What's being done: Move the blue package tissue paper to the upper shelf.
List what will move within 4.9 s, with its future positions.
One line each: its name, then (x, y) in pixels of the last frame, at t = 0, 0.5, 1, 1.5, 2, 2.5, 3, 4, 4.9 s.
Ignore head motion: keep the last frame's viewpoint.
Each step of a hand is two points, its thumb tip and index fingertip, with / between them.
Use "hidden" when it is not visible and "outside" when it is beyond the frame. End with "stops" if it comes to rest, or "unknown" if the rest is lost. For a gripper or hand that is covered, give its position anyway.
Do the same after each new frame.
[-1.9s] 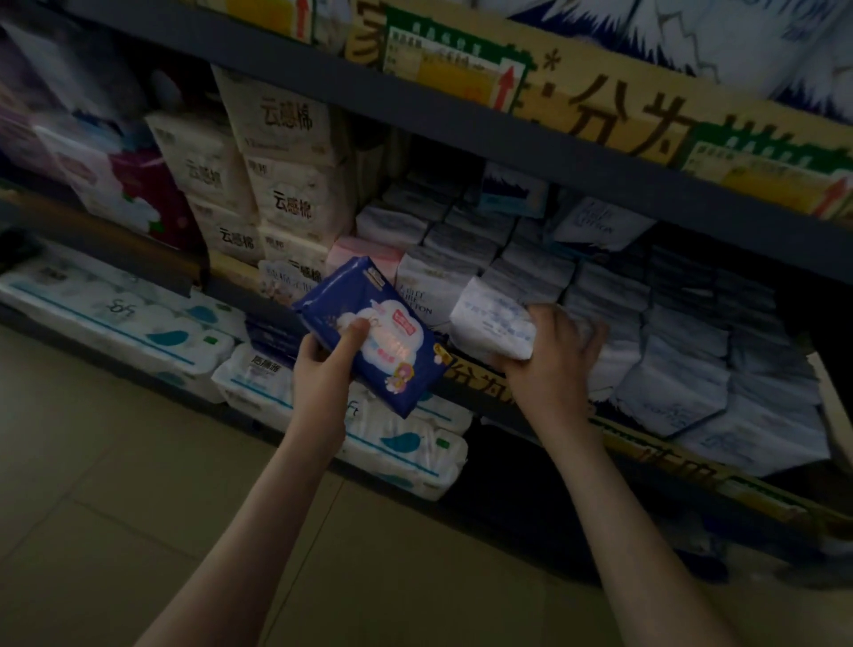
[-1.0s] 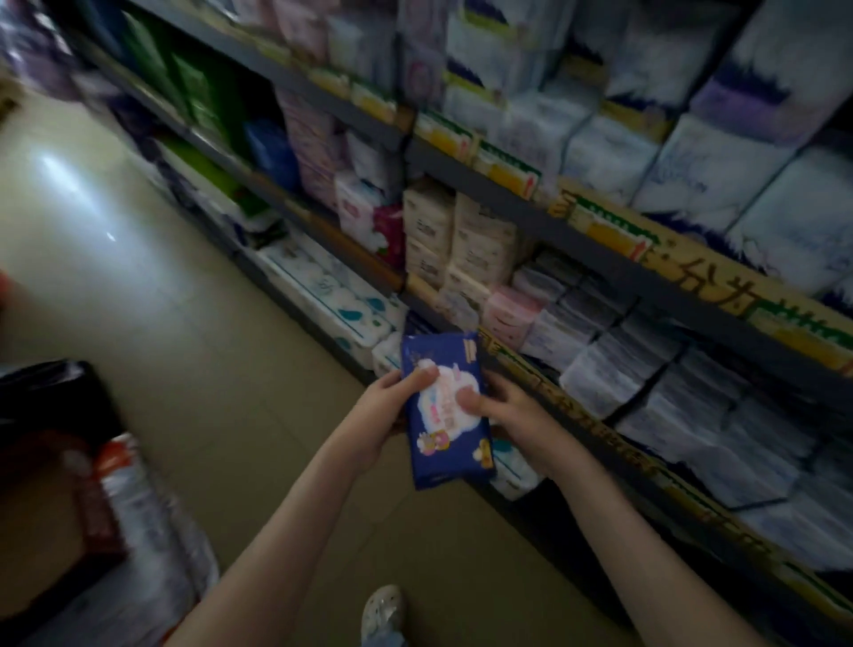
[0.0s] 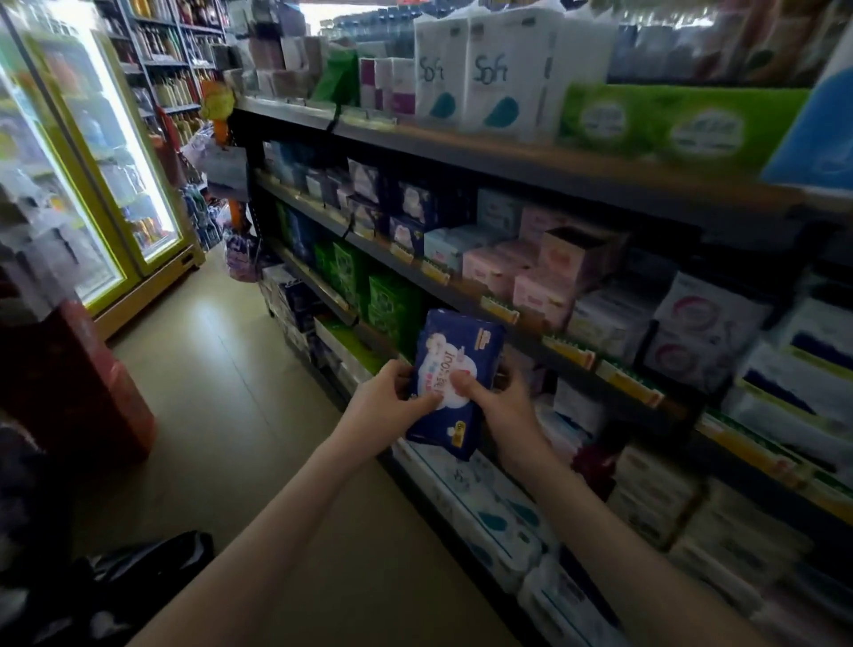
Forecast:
dark blue tissue pack: (453, 380) (379, 201) (404, 161) (413, 246) (422, 245) (411, 227) (388, 235) (422, 232) (447, 227)
left hand: (440, 392)/(418, 366) (365, 189)/(344, 180) (338, 126)/(348, 97) (360, 231)/(369, 191) (363, 237)/(372, 195) (361, 226)/(362, 177) (333, 203)/(344, 192) (368, 220)/(375, 177) (369, 220)/(376, 182)
right hand: (451, 373)/(478, 355) (363, 173)/(373, 155) (337, 130)/(367, 111) (363, 227)/(392, 199) (385, 234)/(408, 193) (359, 194)/(384, 182) (343, 196)/(349, 183) (388, 231)/(394, 187) (423, 230)/(419, 186)

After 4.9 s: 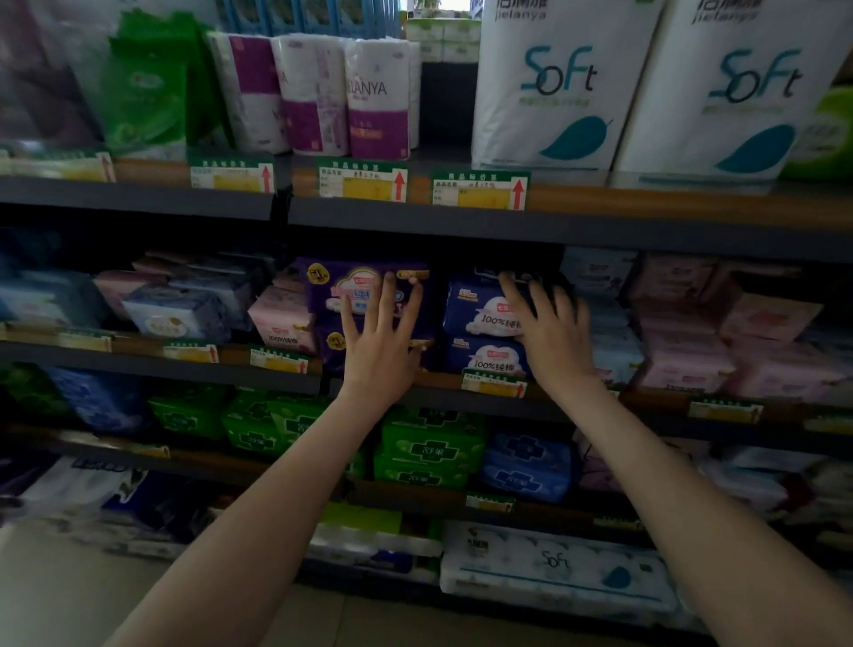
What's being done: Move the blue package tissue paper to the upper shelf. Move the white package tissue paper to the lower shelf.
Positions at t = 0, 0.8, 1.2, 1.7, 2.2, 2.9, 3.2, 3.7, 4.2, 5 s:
dark blue tissue pack: (490, 307) (518, 311) stops
white Pure Cotton pack with blue stripe: hidden (770, 459) (770, 459) (775, 452) outside outside outside outside outside outside
left hand: (411, 358)/(407, 289) (667, 544)/(686, 494) (793, 541)/(790, 488) (757, 501)/(735, 449) outside outside outside outside outside outside
right hand: (535, 341)/(515, 278) (738, 551)/(751, 502) (842, 568)/outside (780, 471)/(812, 436) outside outside outside outside outside outside

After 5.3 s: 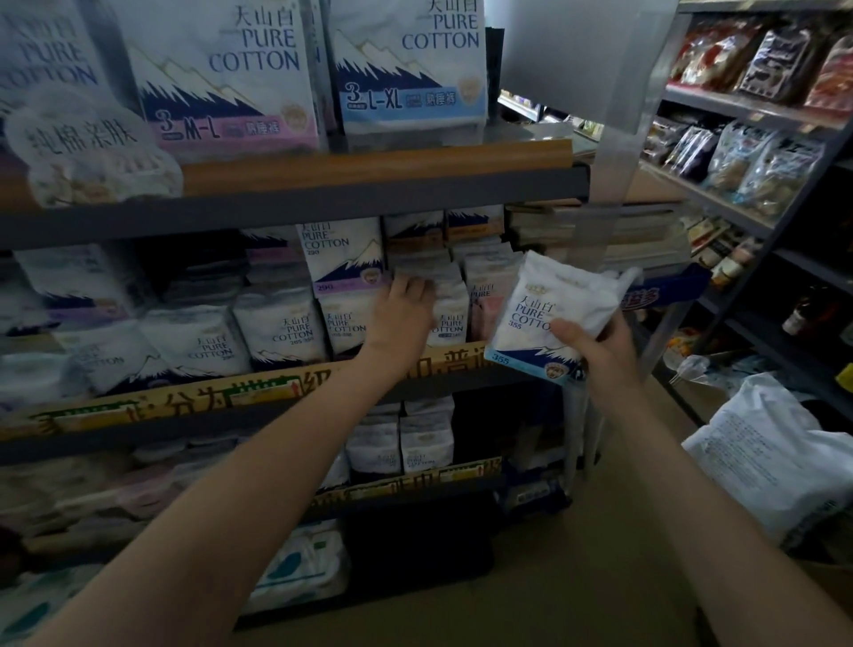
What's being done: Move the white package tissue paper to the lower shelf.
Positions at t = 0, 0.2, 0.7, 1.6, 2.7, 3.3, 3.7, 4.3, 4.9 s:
white Pure Cotton pack with blue stripe: (553, 319) (520, 332) (381, 374) (354, 364) outside outside outside outside outside
pale pink tissue pack with black lettering: (488, 317) (488, 317) (488, 317) (508, 292) outside outside outside outside outside
white Pure Cotton pack with orange stripe: (444, 316) (427, 311) (427, 311) (427, 311) hidden hidden hidden hidden hidden
left hand: (434, 315)/(430, 273) (416, 336)/(414, 289) (358, 366)/(354, 353) (324, 363)/(327, 358) outside outside outside outside outside
right hand: (555, 318)/(568, 289) (521, 328)/(530, 299) (417, 339)/(421, 311) (505, 302)/(523, 277) outside outside outside outside outside

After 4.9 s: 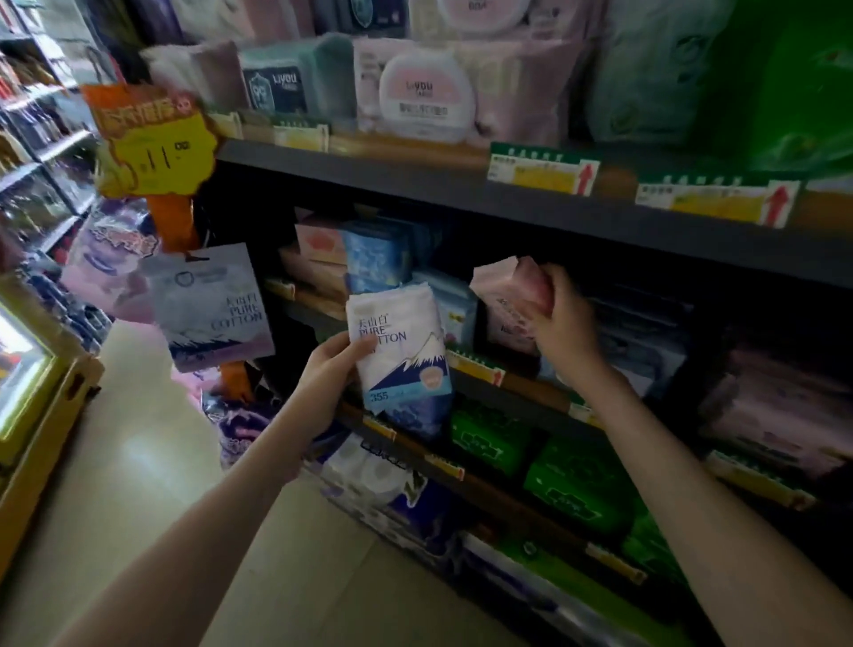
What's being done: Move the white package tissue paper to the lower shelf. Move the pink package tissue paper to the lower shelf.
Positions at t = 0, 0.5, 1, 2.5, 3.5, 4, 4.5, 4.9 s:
white Pure Cotton pack with blue stripe: (399, 347) (370, 334) (410, 373) hidden hidden hidden hidden hidden
pale pink tissue pack with black lettering: (512, 302) (514, 311) (493, 323) hidden hidden hidden hidden hidden
left hand: (376, 337)/(383, 335) (367, 331)/(374, 333) (406, 362)/(414, 363) unknown
right hand: (521, 300)/(532, 270) (543, 311)/(523, 269) (483, 331)/(494, 296) unknown

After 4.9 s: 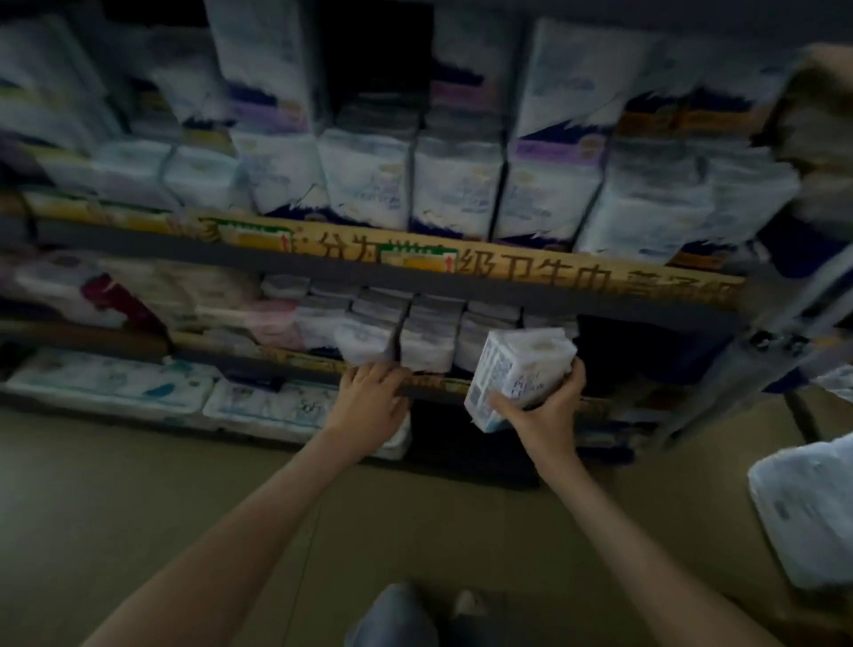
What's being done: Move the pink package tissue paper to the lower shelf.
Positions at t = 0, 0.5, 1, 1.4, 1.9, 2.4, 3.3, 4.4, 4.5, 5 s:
white Pure Cotton pack with blue stripe: (520, 376) (303, 360) (300, 325) (314, 318) (255, 310) (235, 318) (222, 319) hidden hidden hidden
pink Sofy pack with oval label: (273, 323) (273, 323) (273, 323) (277, 338) (165, 363) (176, 374) (107, 409) outside outside outside
left hand: (406, 394)/(410, 364) (312, 397)/(299, 363) (264, 356)/(265, 317) (261, 348)/(260, 322) (171, 376)/(148, 376) (173, 383)/(170, 382) (93, 416)/(93, 414) outside outside outside
right hand: (488, 392)/(560, 344) (321, 379)/(344, 347) (308, 346)/(343, 322) (322, 336)/(360, 306) (276, 322)/(311, 289) (261, 337)/(282, 300) (162, 364)/(177, 316) outside outside outside

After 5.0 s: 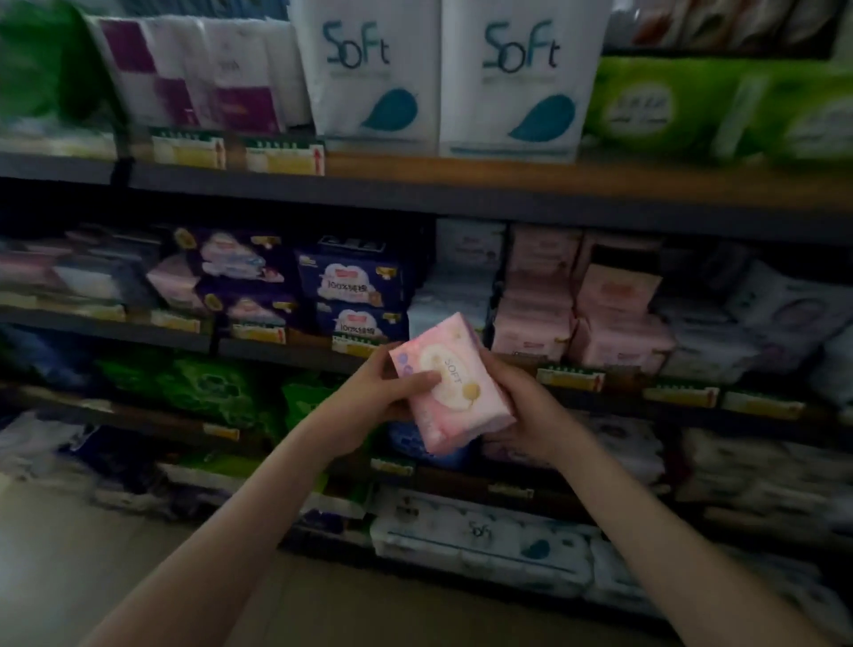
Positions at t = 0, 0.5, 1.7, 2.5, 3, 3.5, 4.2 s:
pink Sofy pack with oval label: (452, 382) (412, 359) (32, 308) outside outside (101, 329) (565, 396)
left hand: (441, 375)/(425, 353) (400, 336)/(392, 318) (13, 321)/(26, 303) outside outside (89, 347)/(115, 297) (442, 384)/(459, 342)
right hand: (479, 353)/(449, 365) (426, 347)/(419, 328) (50, 326)/(70, 265) (14, 260)/(3, 219) outside (106, 354)/(125, 294) (541, 423)/(612, 399)

